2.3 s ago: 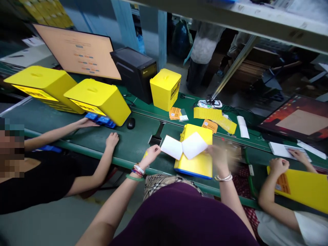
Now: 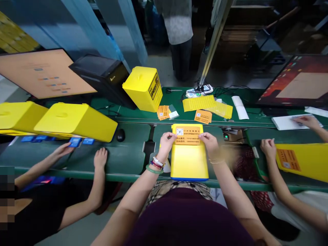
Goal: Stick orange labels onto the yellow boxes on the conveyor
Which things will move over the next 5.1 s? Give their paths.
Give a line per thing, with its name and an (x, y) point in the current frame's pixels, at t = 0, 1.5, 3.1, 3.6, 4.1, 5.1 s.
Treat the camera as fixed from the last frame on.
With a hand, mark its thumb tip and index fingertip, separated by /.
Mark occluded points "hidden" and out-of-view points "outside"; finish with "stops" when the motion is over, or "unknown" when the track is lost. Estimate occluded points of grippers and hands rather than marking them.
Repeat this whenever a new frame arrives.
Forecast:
yellow box with blue base: (189, 154) (189, 154) hidden (198, 148) (194, 143) (194, 143)
orange label: hidden hidden hidden (199, 113) (201, 112) (195, 122)

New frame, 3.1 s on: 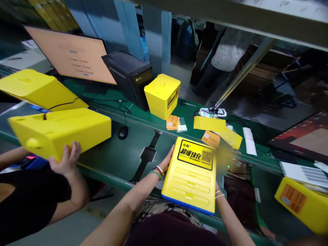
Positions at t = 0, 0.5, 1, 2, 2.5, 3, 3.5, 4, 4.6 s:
yellow box with blue base: hidden (204, 175) (201, 168) stops
orange label: hidden (212, 136) (212, 135) (217, 152) (206, 167) (206, 172) (217, 175) (205, 170) (212, 148)
white backing paper: hidden hidden hidden hidden (190, 153) (175, 162) (160, 180) (164, 179) (164, 179)

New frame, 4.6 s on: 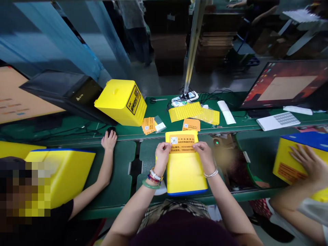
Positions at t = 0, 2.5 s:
yellow box with blue base: (184, 164) (181, 157)
orange label: (182, 143) (175, 180)
left hand: (171, 144)/(170, 149) (167, 159)/(172, 155)
right hand: (194, 145)/(194, 147) (178, 146)/(184, 143)

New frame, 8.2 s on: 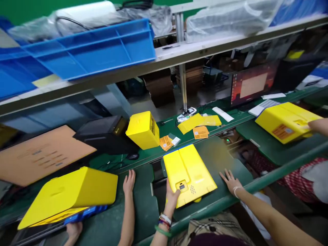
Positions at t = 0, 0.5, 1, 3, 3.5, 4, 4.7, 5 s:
yellow box with blue base: (189, 174) (205, 168) (208, 165) (206, 166) (203, 166) (203, 165) (212, 162) (214, 161)
left hand: (179, 190)/(169, 177) (198, 184)/(185, 174) (199, 175)/(190, 161) unknown
right hand: (230, 184)/(221, 174) (236, 173)/(230, 166) (199, 132)/(197, 133) (208, 177)/(208, 178) (207, 185)/(205, 180) (215, 174)/(210, 169) (231, 162)/(228, 159) (211, 139)/(208, 136)

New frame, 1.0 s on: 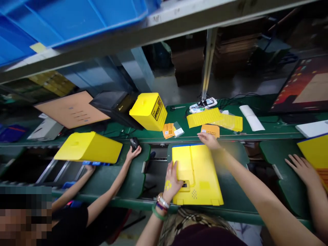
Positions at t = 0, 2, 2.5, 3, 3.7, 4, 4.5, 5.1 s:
yellow box with blue base: (196, 174) (194, 173) (188, 175) (189, 174) (202, 175) stops
orange label: hidden hidden hidden hidden (210, 132) (210, 132) (210, 131) (209, 158)
right hand: (201, 137)/(198, 136) (189, 187)/(190, 186) (185, 194)/(185, 187) (194, 191)/(193, 182) (223, 186)/(222, 179) (217, 146)/(215, 141) (214, 138)/(212, 138) (225, 169)/(216, 164)

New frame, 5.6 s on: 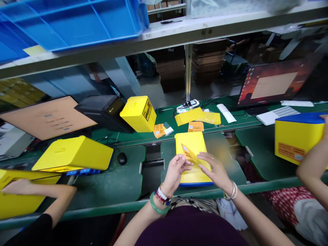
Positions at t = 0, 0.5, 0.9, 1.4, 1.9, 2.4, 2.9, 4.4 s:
orange label: (191, 156) (180, 156) (196, 157) (190, 151) (181, 147) (176, 154) (188, 143) (190, 140)
white backing paper: hidden (177, 152) (167, 176) (172, 180) (173, 179) (173, 179) (173, 179) hidden
left hand: (186, 157)/(186, 160) (185, 167)/(187, 169) (158, 176)/(157, 178) (167, 169)/(165, 164) (159, 168)/(160, 169) (170, 159)/(173, 155) (178, 145)/(178, 148) (180, 144)/(180, 146)
right hand: (200, 165)/(197, 159) (190, 168)/(188, 168) (211, 158)/(211, 159) (199, 157)/(198, 156) (191, 153)/(189, 154) (188, 156)/(188, 151) (199, 145)/(200, 147) (201, 142)/(201, 144)

